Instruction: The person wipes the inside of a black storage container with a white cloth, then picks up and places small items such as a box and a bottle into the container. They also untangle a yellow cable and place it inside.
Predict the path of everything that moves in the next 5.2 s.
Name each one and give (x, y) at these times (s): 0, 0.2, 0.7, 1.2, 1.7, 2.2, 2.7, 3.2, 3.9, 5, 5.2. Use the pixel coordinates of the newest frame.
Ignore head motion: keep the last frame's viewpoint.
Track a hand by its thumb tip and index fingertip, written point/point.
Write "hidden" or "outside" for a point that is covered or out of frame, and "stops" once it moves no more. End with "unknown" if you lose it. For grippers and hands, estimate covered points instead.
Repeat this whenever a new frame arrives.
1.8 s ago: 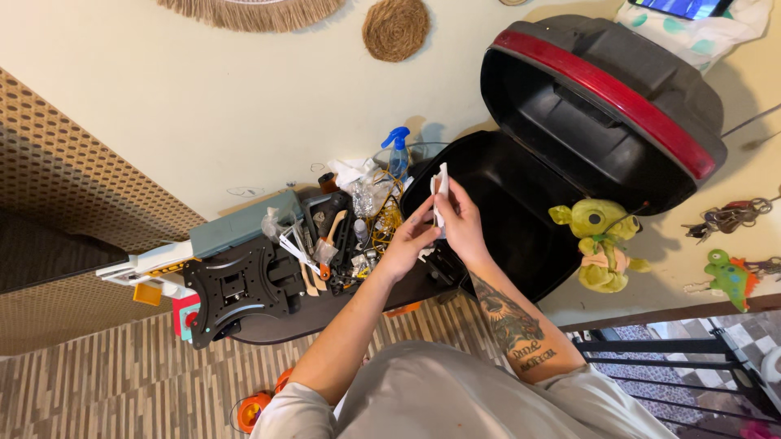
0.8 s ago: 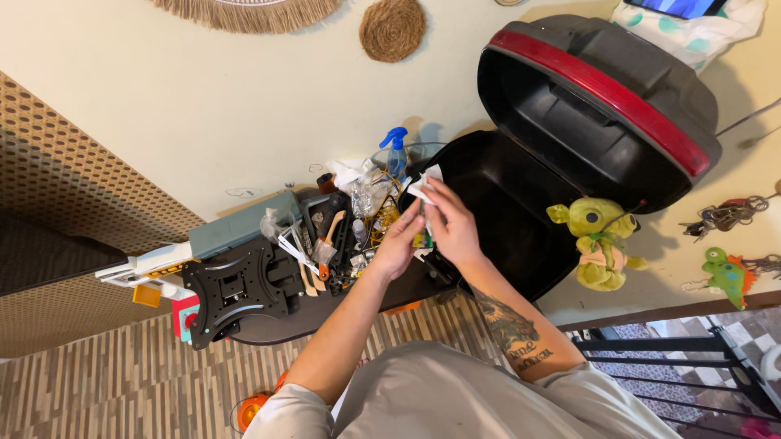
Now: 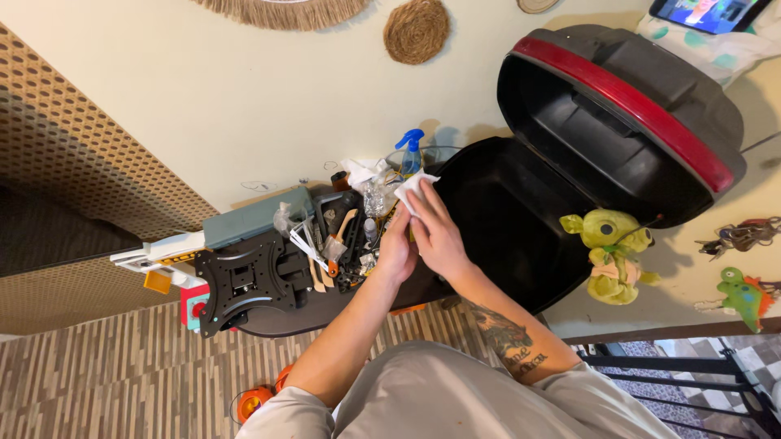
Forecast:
white cloth: (414, 190) (415, 190) (391, 220) (393, 227) (421, 209) (425, 202) (436, 224) (462, 231) (484, 215) stops
small orange, green and yellow box: (410, 232) (411, 228) (385, 185) (397, 192) (413, 191) (423, 241) (426, 224) (433, 215) (492, 193) (482, 190) (480, 191)
left hand: (405, 207)/(414, 189) (403, 206)/(411, 187) (371, 195)/(392, 181) (375, 196)/(404, 184) (402, 206)/(412, 196) (420, 222)/(431, 225) (416, 216)/(426, 221) (410, 200)/(416, 206) (464, 249)/(452, 229) stops
right hand: (416, 220)/(412, 191) (414, 218)/(419, 183) (403, 238)/(399, 217) (405, 244)/(400, 226) (431, 226)/(432, 213) (432, 225)/(427, 214) (437, 223)/(431, 214) (451, 223)/(446, 213) (483, 204)/(487, 194) stops

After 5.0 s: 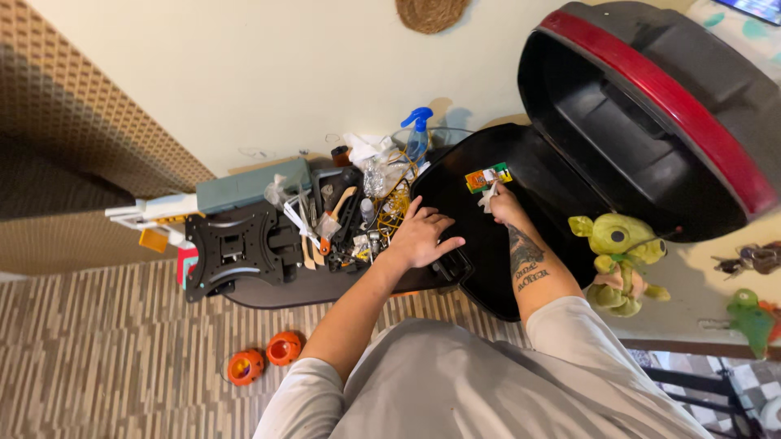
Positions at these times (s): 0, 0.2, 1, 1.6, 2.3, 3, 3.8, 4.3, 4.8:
white cloth: (488, 199) (489, 198) (429, 190) (423, 196) (422, 218) (424, 213) (436, 191) (443, 196) (446, 206)
small orange, green and yellow box: (488, 178) (485, 179) (471, 182) stops
small clear bottle: (367, 211) (367, 211) hidden hidden (405, 196) (420, 207) (436, 215) (435, 211) (433, 209)
left hand: (461, 244)/(450, 221) (460, 242)/(448, 222) (381, 210)/(375, 196) (369, 197)/(361, 187) (397, 193)/(399, 185) (423, 210)/(414, 193) (432, 232)/(439, 238) (435, 232)/(423, 219) (422, 210)/(433, 219)
right hand: (493, 195)/(488, 180) (491, 197)/(492, 181) (445, 191)/(440, 187) (438, 195)/(433, 193) (423, 209)/(412, 200) (419, 221)/(421, 183) (439, 182)/(435, 183) (446, 181)/(443, 187) (453, 182)/(448, 193)

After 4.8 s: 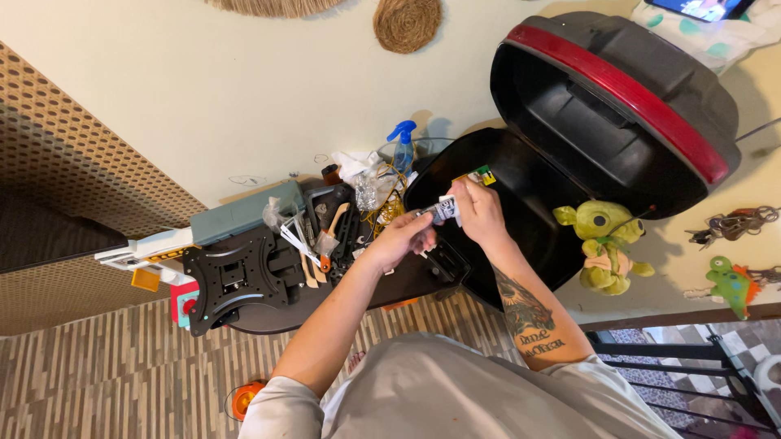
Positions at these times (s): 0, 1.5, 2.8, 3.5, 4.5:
white cloth: (453, 207) (456, 209) (427, 209) (434, 208) (451, 214)
small clear bottle: (439, 212) (444, 214) (415, 191) (458, 190) (507, 177)
left hand: (430, 213)/(440, 222) (447, 230)/(433, 208) (435, 211)/(436, 205) (439, 216)/(435, 190) (447, 211)/(446, 205)
right hand: (458, 184)/(453, 195) (455, 184)/(453, 197) (431, 216)/(431, 177) (470, 187)/(469, 175) (503, 171)/(510, 167)

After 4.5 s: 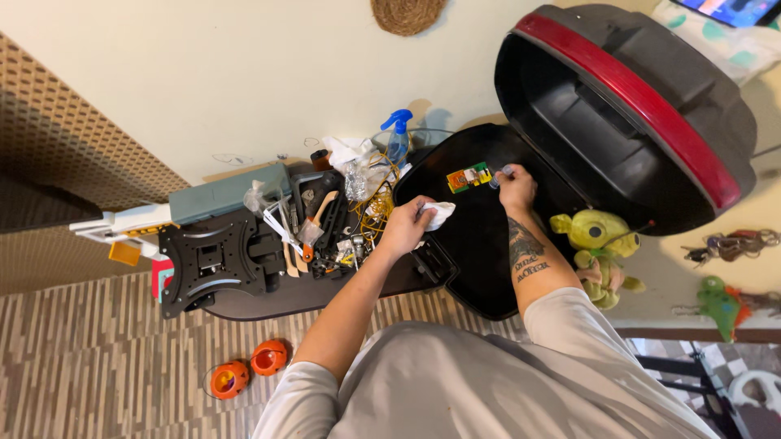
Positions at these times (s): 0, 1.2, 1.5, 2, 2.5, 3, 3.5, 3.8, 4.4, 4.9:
white cloth: (438, 215) (389, 223) (378, 225) (361, 257) (346, 266) (354, 254) (333, 207) (370, 200) (406, 202) (426, 197)
left hand: (434, 211)/(434, 204) (383, 226)/(374, 204) (364, 223)/(362, 223) (341, 245)/(338, 236) (334, 262)/(338, 264) (348, 272)/(346, 248) (321, 215)/(327, 211) (350, 203)/(360, 200) (344, 211)/(344, 208) (371, 203)/(368, 189)
right hand: (497, 171)/(505, 167) (397, 217)/(404, 227) (384, 220)/(391, 227) (374, 240)/(372, 238) (363, 273)/(368, 256) (360, 244)/(361, 248) (388, 207)/(391, 200) (398, 212)/(401, 199) (418, 202)/(425, 204) (434, 206)/(438, 200)

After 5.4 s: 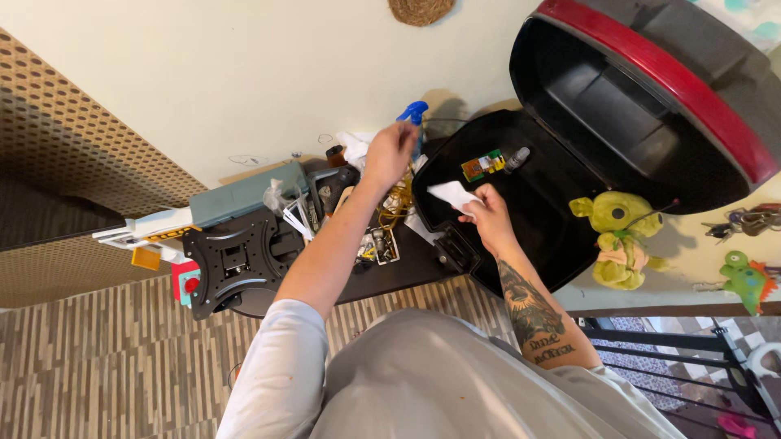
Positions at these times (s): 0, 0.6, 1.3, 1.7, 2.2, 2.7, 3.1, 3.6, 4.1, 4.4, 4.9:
white cloth: (454, 195) (432, 177) (423, 164) (418, 158) (416, 161) hidden hidden hidden hidden hidden hidden
tangled yellow cable: (398, 195) (388, 174) (372, 195) (379, 194) (382, 174) (375, 124) (368, 119) (376, 117) (387, 124) (379, 130) (380, 140)
left hand: (413, 136)/(413, 132) (385, 95)/(384, 98) (319, 171)/(316, 161) (371, 200)/(377, 172) (373, 174)/(372, 169) (345, 115)/(347, 114) (333, 101)/(338, 101) (335, 118)/(341, 114) (359, 117)/(360, 119) (360, 122)/(363, 123) (363, 127)/(366, 128)
right hand: (466, 203)/(472, 199) (432, 178)/(437, 170) (389, 174)/(380, 170) (394, 190)/(392, 188) (398, 204)/(399, 193) (392, 169)/(401, 140) (395, 172)/(393, 153) (402, 136)/(400, 125) (394, 131)/(391, 119) (401, 132)/(388, 123) (399, 145)/(392, 136)

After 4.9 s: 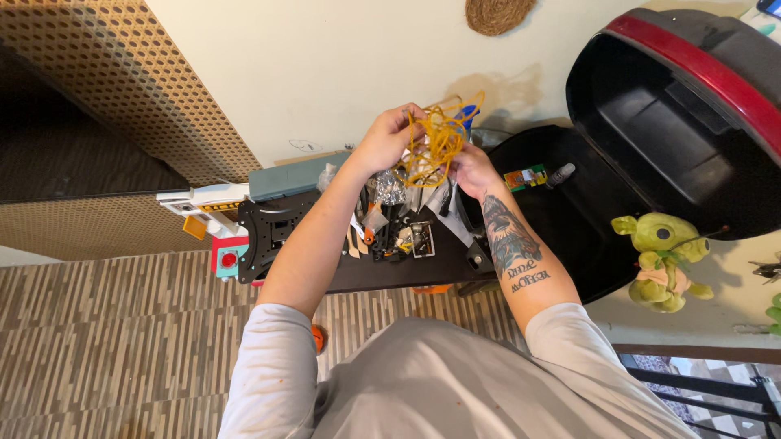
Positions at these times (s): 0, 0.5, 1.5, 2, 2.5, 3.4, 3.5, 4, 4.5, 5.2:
tangled yellow cable: (436, 140) (434, 142) (438, 141) (426, 137) (418, 149) (392, 206) (397, 216) (447, 302) (506, 377) (428, 327)
left hand: (425, 125)/(427, 126) (424, 130)/(426, 126) (429, 129)/(430, 130) (415, 122)/(416, 125) (404, 134)/(408, 135) (379, 188)/(387, 178) (388, 198)/(395, 188) (422, 305)/(453, 287) (507, 333)/(510, 327) (407, 320)/(406, 300)
right hand: (448, 150)/(443, 142) (458, 162)/(451, 154) (448, 150)/(448, 140) (448, 152)/(449, 147) (440, 176)/(442, 169) (438, 228)/(436, 211) (445, 234)/(443, 215) (518, 268)/(517, 258) (547, 310)/(537, 298) (654, 303)/(674, 285)

